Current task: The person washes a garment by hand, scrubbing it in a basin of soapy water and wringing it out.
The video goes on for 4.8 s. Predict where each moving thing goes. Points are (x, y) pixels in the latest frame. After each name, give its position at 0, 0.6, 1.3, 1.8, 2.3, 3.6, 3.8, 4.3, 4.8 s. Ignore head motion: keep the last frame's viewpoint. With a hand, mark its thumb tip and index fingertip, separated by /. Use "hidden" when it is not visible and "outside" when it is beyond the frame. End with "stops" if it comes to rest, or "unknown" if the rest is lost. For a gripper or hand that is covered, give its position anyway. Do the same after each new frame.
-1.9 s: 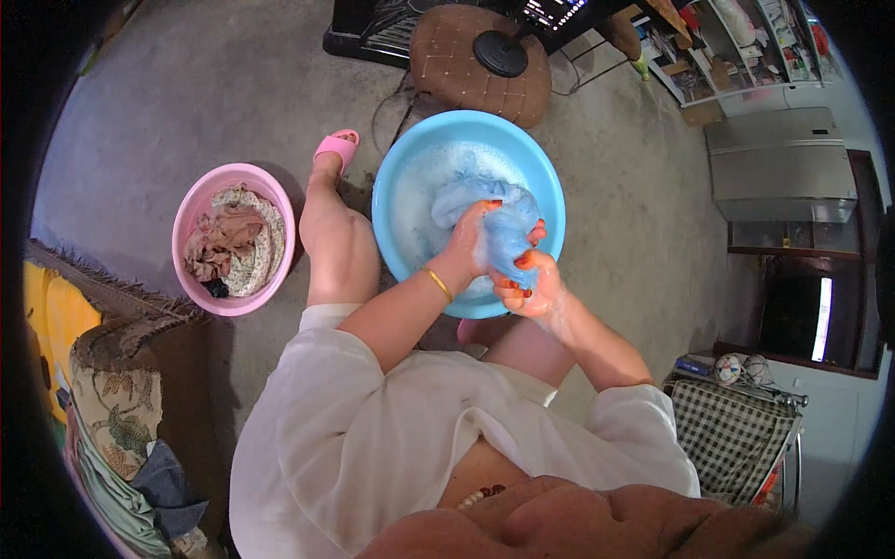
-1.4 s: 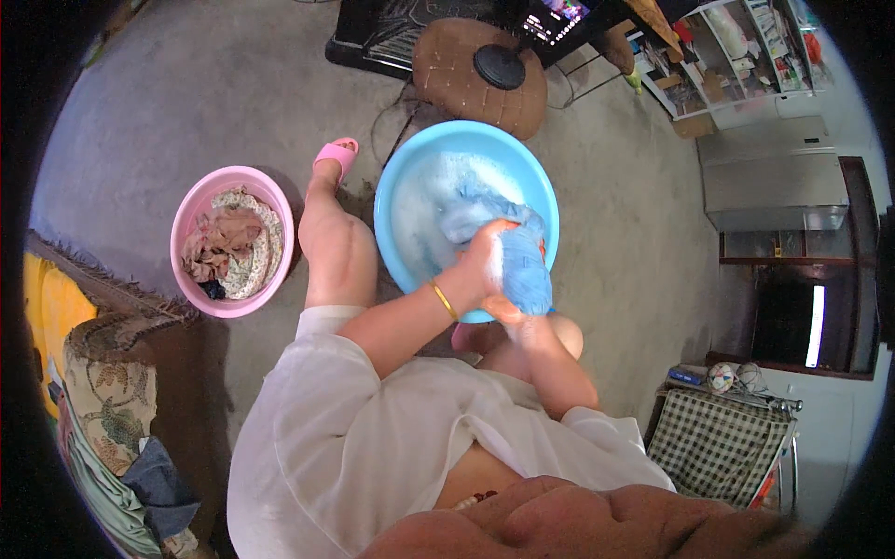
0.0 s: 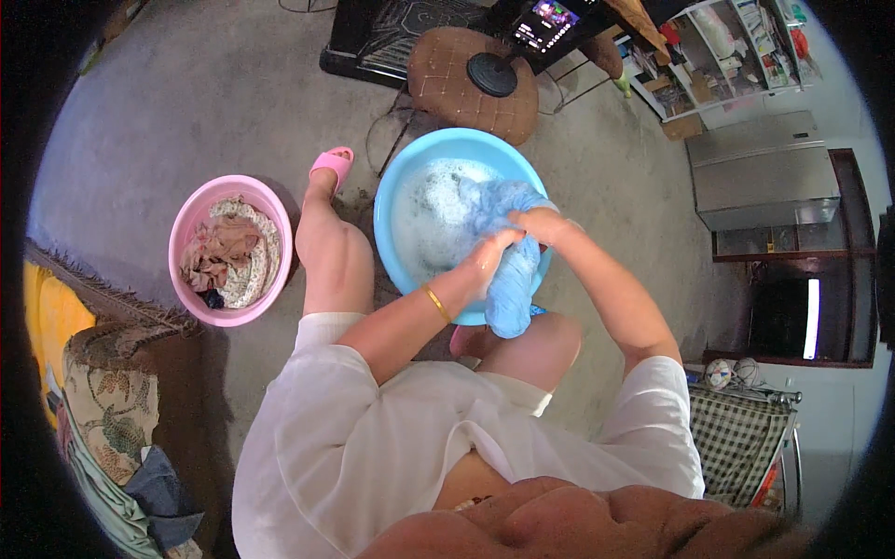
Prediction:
light blue garment: (517, 249) (505, 237) (505, 232) (501, 245) (501, 241) (492, 245) (501, 242) (510, 257) (510, 257)
left hand: (518, 229)/(534, 242) (497, 210)/(525, 220) (496, 220)/(519, 236) (497, 242)/(519, 258) (495, 207)/(524, 220) (516, 239)/(532, 241) (519, 258)/(525, 249) (511, 268)/(522, 261) (508, 238)/(517, 235)
right hand: (508, 218)/(517, 227) (562, 226)/(516, 234) (531, 196)/(505, 191) (506, 215)/(505, 213) (509, 199)/(494, 210) (545, 215)/(517, 199) (536, 212)/(515, 205) (493, 233)/(497, 207) (505, 217)/(503, 215)

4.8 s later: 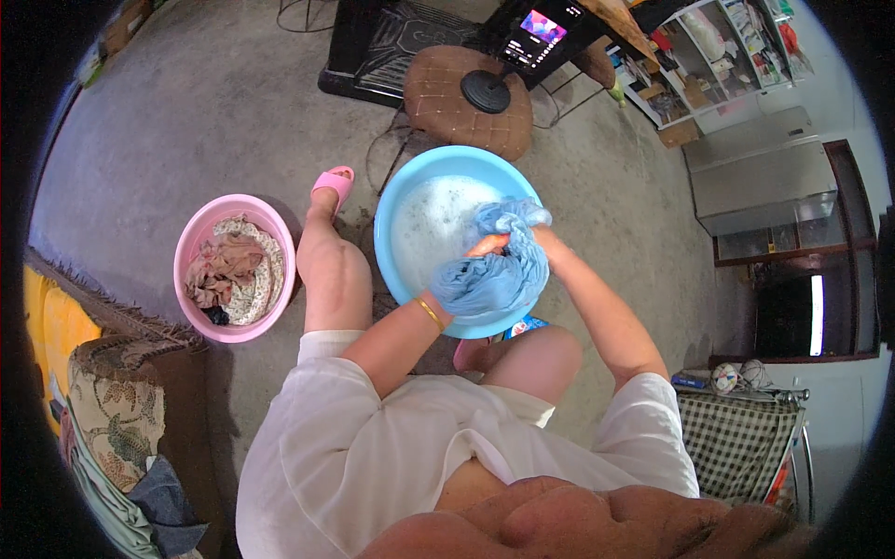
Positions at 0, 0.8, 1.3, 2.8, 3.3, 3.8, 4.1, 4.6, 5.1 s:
light blue garment: (506, 271) (488, 273) (488, 279) (479, 283) (479, 276) (478, 275) (480, 283) (472, 285) (472, 281)
left hand: (503, 252)/(511, 249) (504, 248)/(514, 255) (512, 258)/(521, 267) (506, 264)/(511, 274) (502, 265)/(506, 276) (510, 287)/(500, 281) (511, 287)/(501, 280) (505, 270)/(509, 280) (506, 264)/(513, 276)
right hand: (499, 232)/(498, 230) (523, 198)/(496, 219) (520, 246)/(491, 234) (507, 214)/(498, 241) (528, 251)/(486, 240) (535, 222)/(516, 217) (518, 225)/(504, 224) (491, 232)/(498, 231) (498, 208)/(482, 237)

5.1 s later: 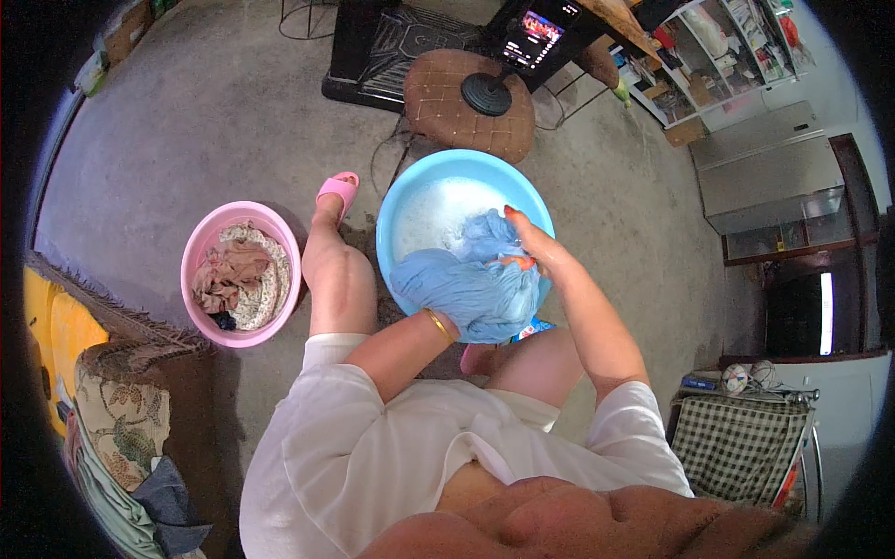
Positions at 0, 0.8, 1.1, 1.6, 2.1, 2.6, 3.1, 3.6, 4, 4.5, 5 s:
left hand: (513, 268)/(520, 280) (522, 267)/(531, 280) (518, 265)/(526, 279) (516, 267)/(527, 281) (519, 270)/(531, 284) (525, 264)/(538, 278) (528, 262)/(542, 276) (522, 256)/(538, 269) (512, 262)/(530, 273) stops
right hand: (505, 211)/(490, 240) (549, 235)/(511, 205) (562, 223)/(532, 199) (509, 232)/(502, 226) (501, 239)/(503, 233) (537, 202)/(509, 212) (578, 217)/(549, 187) (547, 223)/(534, 217) (506, 234)/(505, 234) (486, 234)/(491, 235) (499, 215)/(495, 228)

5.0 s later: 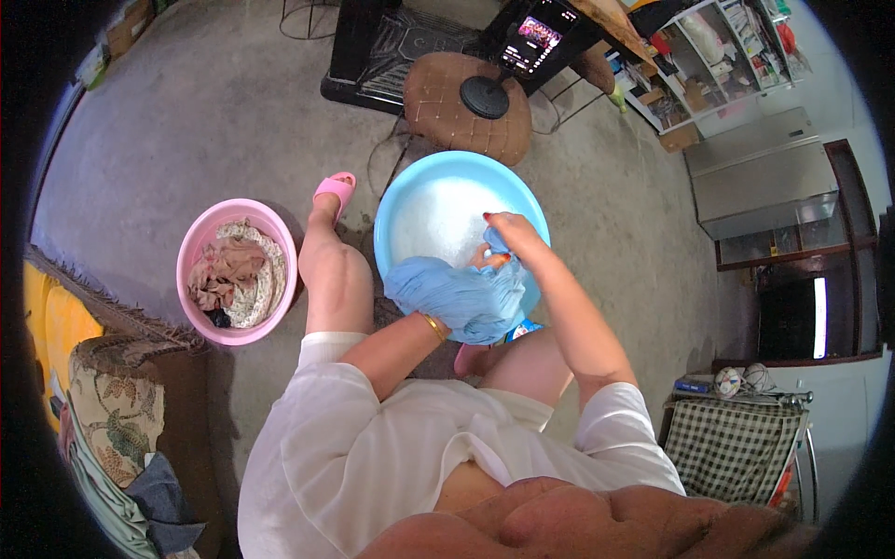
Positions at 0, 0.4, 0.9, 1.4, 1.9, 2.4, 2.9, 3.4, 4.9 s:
light blue garment: (467, 292) (480, 282) (477, 281) (462, 288) (452, 283) (460, 244) (522, 269) (550, 275) (514, 247)
left hand: (503, 262)/(520, 269) (510, 262)/(524, 266) (512, 261)/(525, 264) (499, 261)/(513, 259) (487, 256)/(499, 252) (470, 239)/(477, 232) (494, 231)/(489, 203) (545, 301)/(547, 254) (495, 225)/(504, 217)
right hand: (494, 216)/(489, 228) (580, 207)/(533, 194) (536, 230)/(526, 229) (499, 223)/(501, 229) (478, 211)/(495, 183) (434, 311)/(411, 248) (581, 246)/(579, 224) (522, 245)/(504, 241) (579, 224)/(552, 212)

